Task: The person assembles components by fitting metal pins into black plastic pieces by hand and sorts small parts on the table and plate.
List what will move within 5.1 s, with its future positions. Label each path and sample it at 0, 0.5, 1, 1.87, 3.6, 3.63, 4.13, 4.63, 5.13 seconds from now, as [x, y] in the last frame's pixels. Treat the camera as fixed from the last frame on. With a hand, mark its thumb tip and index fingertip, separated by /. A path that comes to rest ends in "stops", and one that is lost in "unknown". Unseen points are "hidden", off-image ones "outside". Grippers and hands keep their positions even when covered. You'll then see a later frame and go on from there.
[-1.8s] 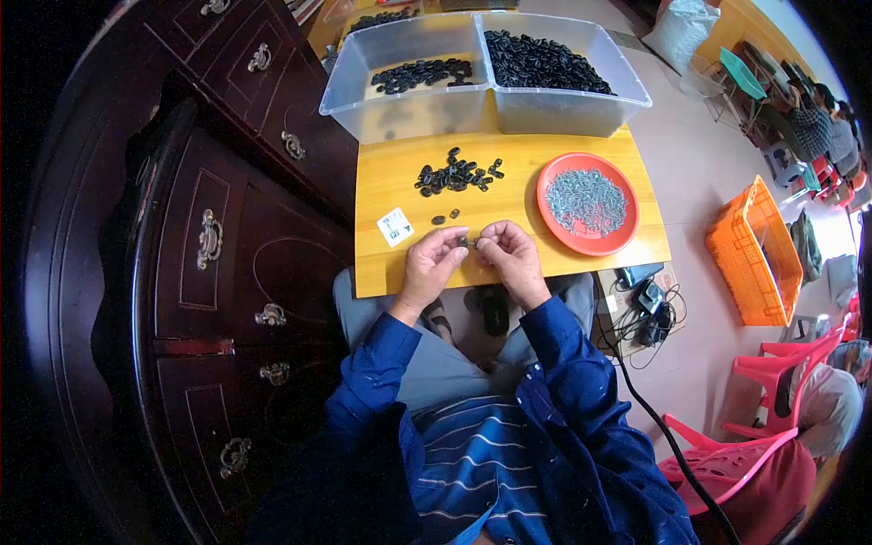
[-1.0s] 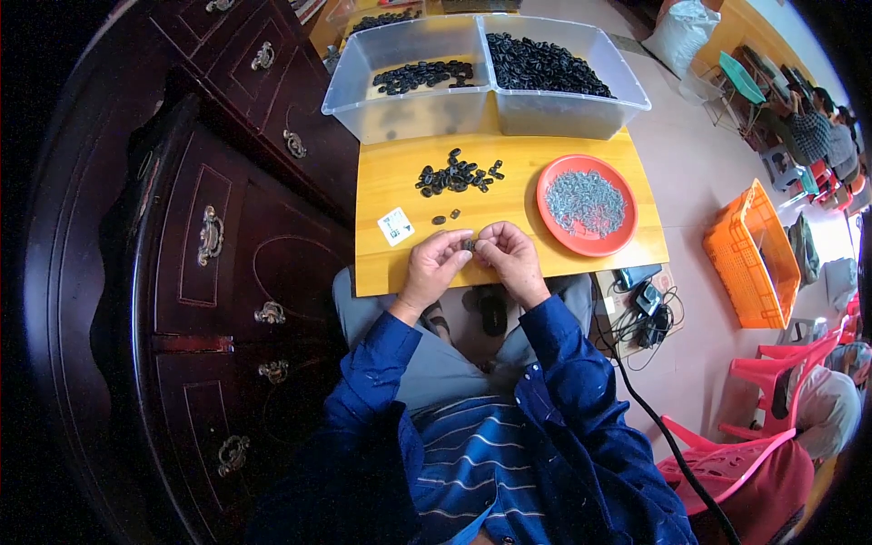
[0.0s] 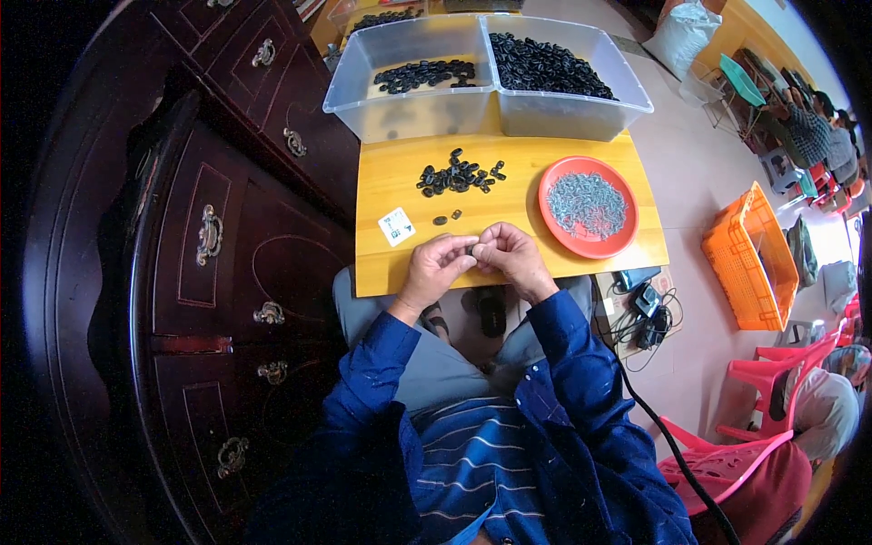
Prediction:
right hand: [478, 247]/[482, 242] [476, 241]/[483, 236] [491, 230]/[487, 233] [479, 240]/[481, 238] stops

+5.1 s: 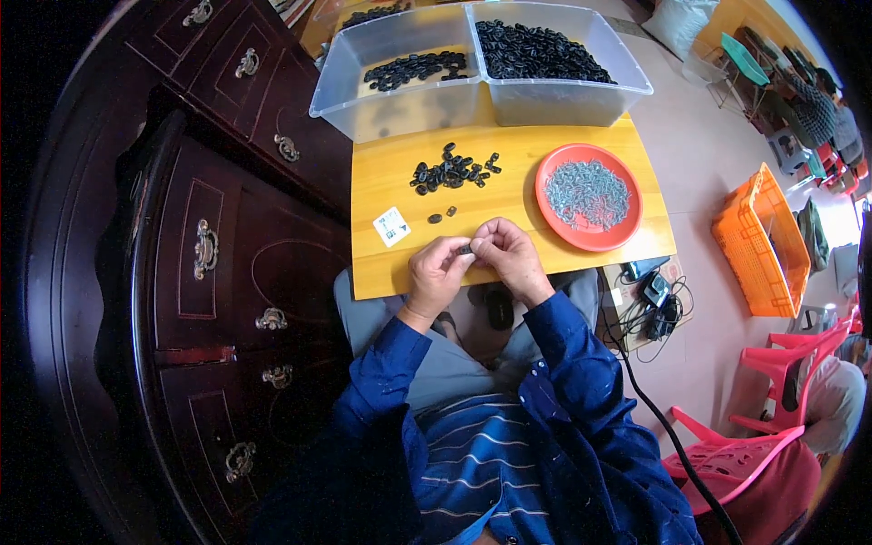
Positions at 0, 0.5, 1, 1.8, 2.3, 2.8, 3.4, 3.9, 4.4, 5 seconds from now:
left hand: [470, 254]/[467, 242] [464, 255]/[468, 246] [461, 244]/[466, 242] [406, 176]/[404, 167] [437, 157]/[435, 150] [434, 115]/[427, 112] [431, 220]/[432, 211] [458, 219]/[457, 213] [502, 259]/[499, 250] [515, 292]/[516, 286]
right hand: [476, 241]/[478, 239] [473, 244]/[475, 244] [470, 248]/[473, 243] [471, 246]/[474, 247] [472, 249]/[475, 248] [472, 250]/[474, 248] [468, 247]/[471, 244] [476, 250]/[479, 246] [514, 294]/[511, 294] [518, 295]/[511, 295]

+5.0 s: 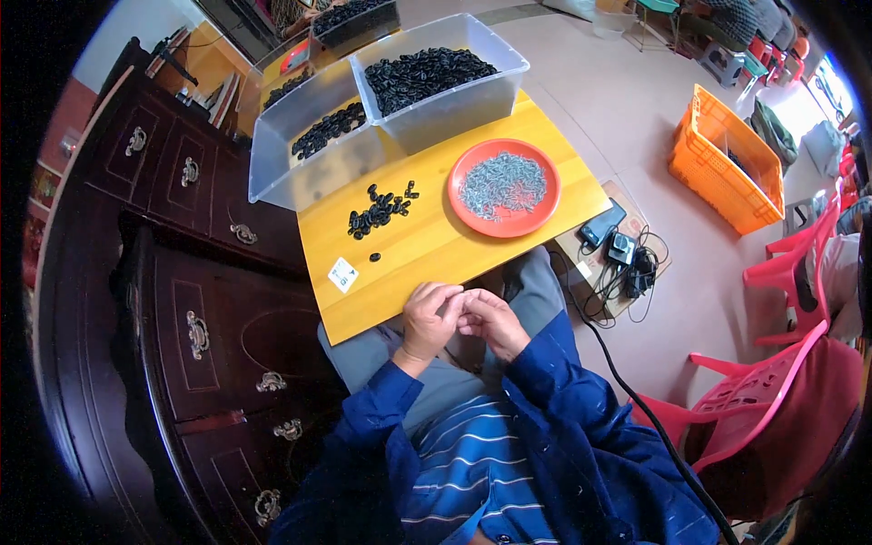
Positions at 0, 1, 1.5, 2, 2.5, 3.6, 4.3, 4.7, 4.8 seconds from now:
left hand: [460, 297]/[459, 291] [512, 223]/[512, 215] [518, 232]/[513, 217] [525, 245]/[518, 214] [519, 244]/[517, 224] [514, 235]/[512, 231] [394, 268]/[399, 265] [383, 271]/[388, 270] [384, 271]/[389, 270]
right hand: [469, 298]/[463, 301] [492, 301]/[486, 296] [490, 302]/[482, 296] [498, 295]/[489, 297] [499, 297]/[491, 297] [507, 293]/[499, 294] [417, 252]/[414, 249] [407, 257]/[401, 254] [406, 258]/[400, 256]

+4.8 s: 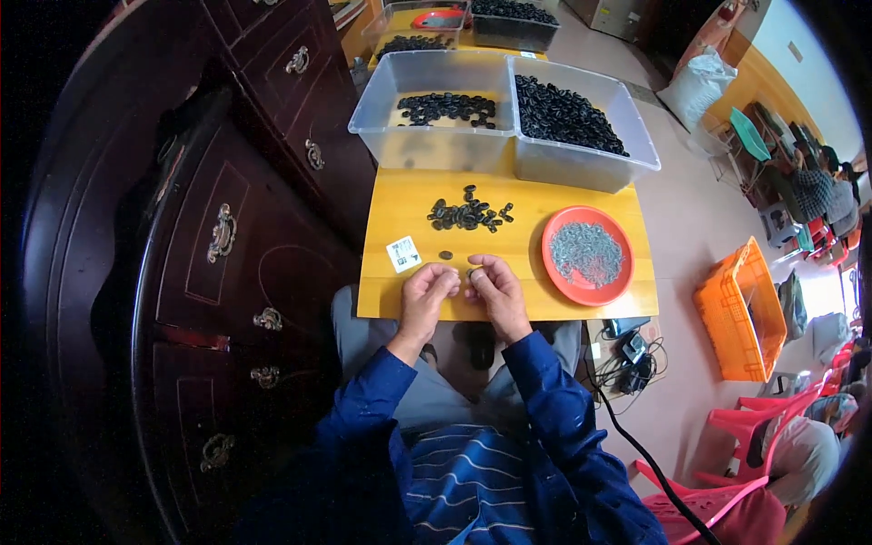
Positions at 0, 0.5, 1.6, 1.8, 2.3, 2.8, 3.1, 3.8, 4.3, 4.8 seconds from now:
black oval plastic shell: [446, 255] [446, 255] [446, 255] [446, 255] [446, 255] [446, 255] [447, 259] [449, 267] [454, 277] [453, 277]
left hand: [451, 273]/[454, 275] [455, 273]/[459, 273] [458, 273]/[463, 274] [459, 275]/[464, 274] [461, 275]/[465, 275] [444, 260]/[448, 244] [445, 250]/[444, 244] [451, 276]/[453, 260] [456, 287]/[458, 269] [455, 289]/[458, 268]

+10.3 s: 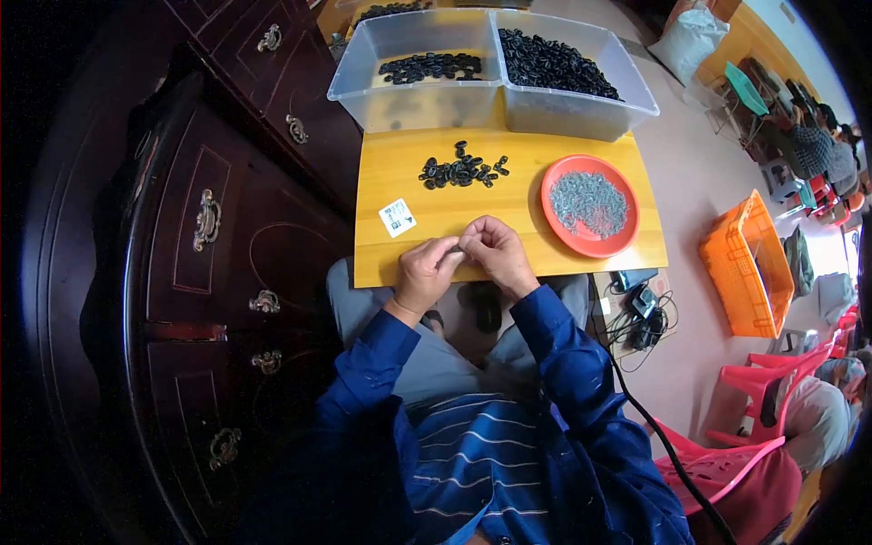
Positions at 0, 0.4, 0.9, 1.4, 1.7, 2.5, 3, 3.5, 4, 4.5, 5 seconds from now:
left hand: [460, 253]/[458, 240] [460, 253]/[458, 238] [462, 253]/[460, 238] [460, 253]/[458, 241] [460, 255]/[456, 239] [452, 169]/[457, 149] [476, 221]/[483, 200] [466, 287]/[467, 275] [494, 286]/[498, 280] [550, 267]/[554, 256] [578, 259]/[578, 228]
right hand: [463, 238]/[465, 237] [465, 237]/[467, 235] [464, 239]/[467, 235] [464, 240]/[466, 238] [462, 239]/[464, 236] [461, 247]/[465, 245] [472, 243]/[474, 240] [495, 256]/[498, 254] [505, 283]/[495, 292] [532, 294]/[526, 298] [513, 303]/[509, 308]

